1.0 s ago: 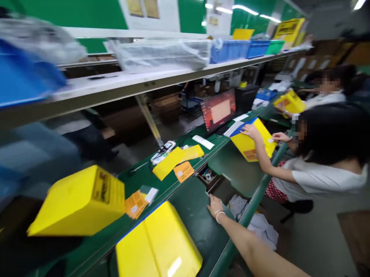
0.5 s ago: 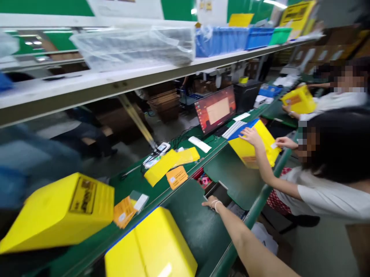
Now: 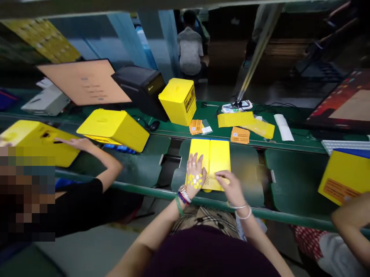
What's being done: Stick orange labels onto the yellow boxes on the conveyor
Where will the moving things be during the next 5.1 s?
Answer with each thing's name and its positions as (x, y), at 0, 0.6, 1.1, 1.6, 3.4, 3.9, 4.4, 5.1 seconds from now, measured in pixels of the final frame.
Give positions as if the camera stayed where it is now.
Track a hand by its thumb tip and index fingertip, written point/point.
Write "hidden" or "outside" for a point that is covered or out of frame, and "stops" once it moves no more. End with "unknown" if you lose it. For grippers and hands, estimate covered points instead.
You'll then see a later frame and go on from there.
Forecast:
yellow box with blue base: (209, 163) (206, 157) (205, 160) (204, 163) (209, 163) (211, 163) (213, 161) (223, 166)
left hand: (202, 168)/(202, 156) (201, 169)/(203, 165) unknown
right hand: (220, 176)/(219, 174) (198, 174)/(201, 178) (194, 177)/(199, 175) (207, 172)/(207, 175) (199, 180)/(199, 174) (198, 175)/(198, 169) (200, 175)/(201, 170) (271, 165)/(266, 159)

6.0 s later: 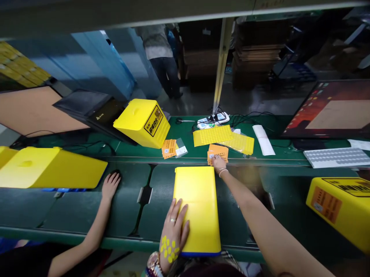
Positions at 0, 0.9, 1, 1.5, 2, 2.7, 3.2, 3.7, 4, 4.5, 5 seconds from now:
orange label with QR code: (218, 154) (197, 191) (196, 200) (162, 250) (136, 244) (136, 224) (181, 199) (151, 232) (171, 234) (191, 194) (195, 185)
left hand: (185, 222)/(187, 205) (203, 210)/(202, 202) (200, 215)/(200, 213) (160, 258)/(165, 253) (139, 257)/(145, 254) (136, 239)/(144, 237) (143, 225)/(143, 226) (135, 244)/(153, 229) (150, 241)/(164, 226) (175, 197)/(176, 200) (180, 187)/(180, 192)
right hand: (213, 161)/(211, 157) (204, 197)/(197, 192) (201, 215)/(192, 206) (162, 258)/(162, 255) (138, 260)/(140, 257) (143, 239)/(144, 236) (192, 208)/(196, 204) (148, 261)/(147, 251) (187, 236)/(191, 234) (205, 197)/(208, 200) (207, 186)/(209, 188)

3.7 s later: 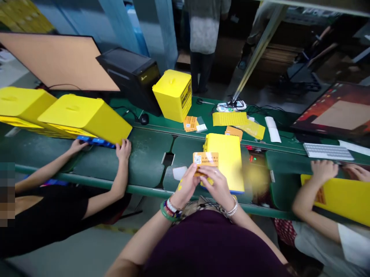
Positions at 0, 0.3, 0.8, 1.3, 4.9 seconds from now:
yellow box with blue base: (224, 162) (224, 162) (224, 162) (224, 162) (219, 169)
orange label with QR code: (206, 159) (218, 164) (227, 146) (225, 144) hidden
left hand: (195, 165)/(203, 161) (207, 163)/(212, 160) (216, 146)/(213, 149) (214, 143)/(213, 147) (202, 147)/(202, 150)
right hand: (207, 174)/(204, 170) (230, 166)/(229, 169) (238, 149)/(238, 152) (236, 145)/(236, 148) (229, 137)/(227, 137)

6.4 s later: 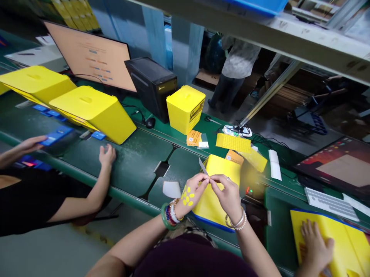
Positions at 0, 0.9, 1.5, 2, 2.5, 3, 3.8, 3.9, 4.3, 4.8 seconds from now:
orange label with QR code: (203, 167) (172, 184) (219, 172) (201, 181) (220, 176) (226, 169) stops
left hand: (209, 179)/(211, 183) (178, 194)/(179, 195) (164, 191)/(162, 190) (196, 179)/(202, 177) (211, 176)/(206, 173) (215, 166)/(212, 170) (214, 167)/(212, 171) (215, 167)/(212, 171) (215, 167)/(212, 171) (216, 168)/(213, 167)
right hand: (212, 182)/(210, 181) (180, 190)/(180, 192) (226, 178)/(226, 178) (212, 191)/(214, 182) (234, 182)/(232, 186) (237, 176)/(236, 178) (236, 177)/(235, 179) (236, 177)/(235, 179) (237, 177)/(235, 179) (236, 178)/(238, 181)

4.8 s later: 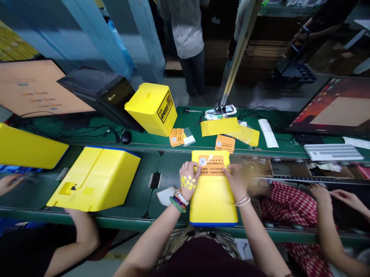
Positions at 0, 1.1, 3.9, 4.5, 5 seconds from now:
yellow box with blue base: (212, 189) (208, 181) hidden (352, 257) (352, 257)
yellow box with blue base: (97, 178) (97, 178) (97, 178) (165, 188) (215, 188)
orange label with QR code: (211, 165) (203, 207) hidden (329, 249) (329, 249)
dark green conveyor tray: (107, 183) (107, 183) (118, 191) (166, 191) (190, 206)
left hand: (199, 167)/(197, 167) (179, 179)/(193, 178) (95, 272)/(105, 260) (124, 210)/(131, 201) (200, 202)/(202, 201)
right hand: (224, 168)/(228, 171) (215, 157)/(217, 157) (147, 201)/(150, 203) (276, 204)/(265, 190) (192, 222)/(195, 218)

